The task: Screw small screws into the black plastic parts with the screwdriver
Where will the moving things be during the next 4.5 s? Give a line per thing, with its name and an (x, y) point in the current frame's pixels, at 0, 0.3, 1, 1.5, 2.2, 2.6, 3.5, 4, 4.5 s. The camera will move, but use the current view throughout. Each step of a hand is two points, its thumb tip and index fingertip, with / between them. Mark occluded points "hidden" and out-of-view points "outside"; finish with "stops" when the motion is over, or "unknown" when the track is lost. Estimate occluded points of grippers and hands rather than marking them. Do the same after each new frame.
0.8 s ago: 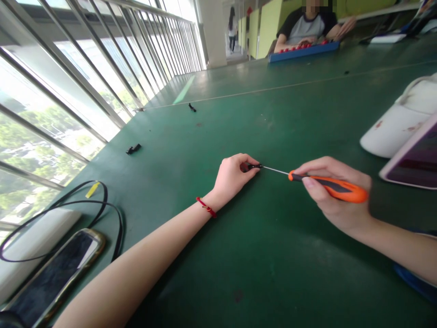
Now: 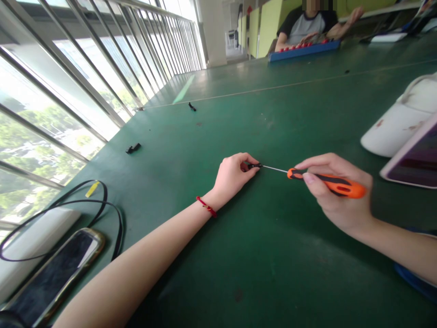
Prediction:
orange and black screwdriver: (325, 182) (323, 183) (324, 181) (321, 172) (324, 179) (323, 173) (325, 179) (324, 162) (325, 179)
right hand: (300, 176)/(299, 170) (297, 179)/(303, 165) (299, 177)/(305, 164) (302, 177)/(314, 157) (300, 175)/(306, 166) (301, 175)/(313, 159) (301, 173)/(305, 166) (303, 176)/(319, 150) (302, 173)/(303, 166)

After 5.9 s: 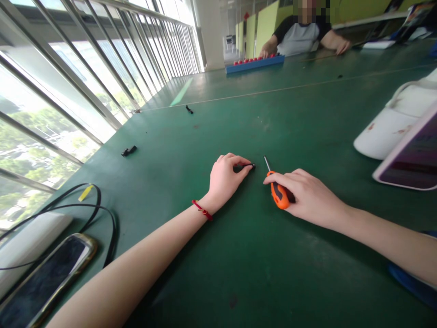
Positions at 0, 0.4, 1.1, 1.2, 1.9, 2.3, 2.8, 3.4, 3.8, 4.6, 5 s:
orange and black screwdriver: (277, 190) (288, 180) (282, 185) (282, 185) (287, 176) (287, 177) (286, 178) stops
small black plastic part: (244, 167) (247, 165) (252, 166) (252, 166) (252, 168) (239, 168) (139, 170) (135, 173) stops
left hand: (250, 166)/(252, 166) (253, 166)/(254, 166) (266, 187)/(266, 184) (265, 187)/(265, 185) (252, 176)/(253, 175) (238, 171)/(239, 171) (144, 173)/(136, 174) (134, 173)/(126, 175) stops
right hand: (286, 197)/(266, 186) (274, 187)/(276, 180) (270, 190)/(267, 184) (270, 189)/(267, 184) (273, 183)/(270, 177) (276, 183)/(271, 178) (276, 185)/(271, 179) stops

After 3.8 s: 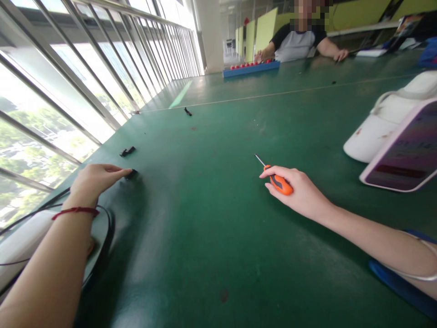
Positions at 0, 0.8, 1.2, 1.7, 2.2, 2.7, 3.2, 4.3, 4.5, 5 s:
orange and black screwdriver: (277, 179) (276, 181) (276, 180) (277, 178) (291, 172) (302, 185) (296, 172) (299, 180) stops
small black plastic part: (132, 173) (132, 173) (132, 173) (200, 161) (242, 166) stops
left hand: (133, 172)/(124, 175) (133, 172)/(124, 174) (134, 174)/(125, 175) (206, 164)/(201, 164) (247, 168)/(250, 166) stops
right hand: (268, 186)/(262, 182) (267, 187)/(262, 182) (267, 187)/(262, 183) (266, 184)/(262, 176) (278, 178)/(283, 168) (281, 181)/(285, 183) (282, 178)/(290, 159) (282, 179)/(287, 168) (281, 181)/(287, 164) (279, 179)/(284, 168)

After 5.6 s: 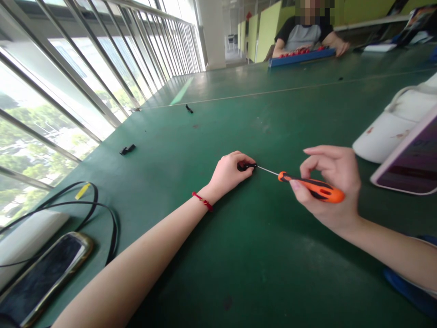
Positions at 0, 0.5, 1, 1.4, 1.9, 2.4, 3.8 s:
right hand: (288, 182)/(299, 163) (289, 181)/(294, 167) (288, 185)/(301, 159) (286, 187)/(302, 159) (286, 186)/(290, 173) (288, 183)/(294, 169) (286, 183)/(289, 172)

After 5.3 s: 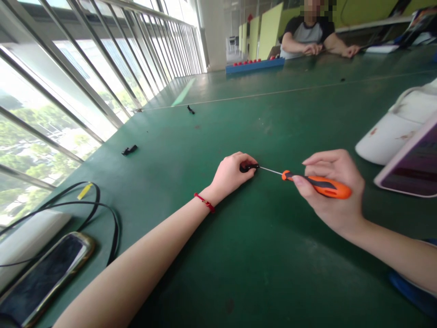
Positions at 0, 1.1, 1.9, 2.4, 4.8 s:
orange and black screwdriver: (315, 183) (274, 124) (274, 124) (276, 124) hidden
right hand: (288, 180)/(302, 167) (266, 113)/(269, 112) (263, 112)/(272, 121) (268, 116)/(270, 109) unknown

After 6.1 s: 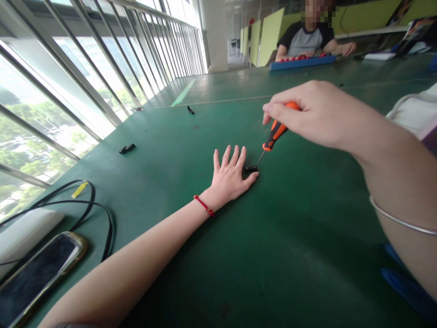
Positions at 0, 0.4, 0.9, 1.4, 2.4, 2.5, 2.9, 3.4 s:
right hand: (266, 111)/(268, 122) (270, 121)/(268, 115) (261, 113)/(271, 122) (268, 120)/(269, 115) (269, 120)/(267, 116) (264, 121)/(268, 117) (263, 116)/(270, 126) (267, 121)/(269, 112)

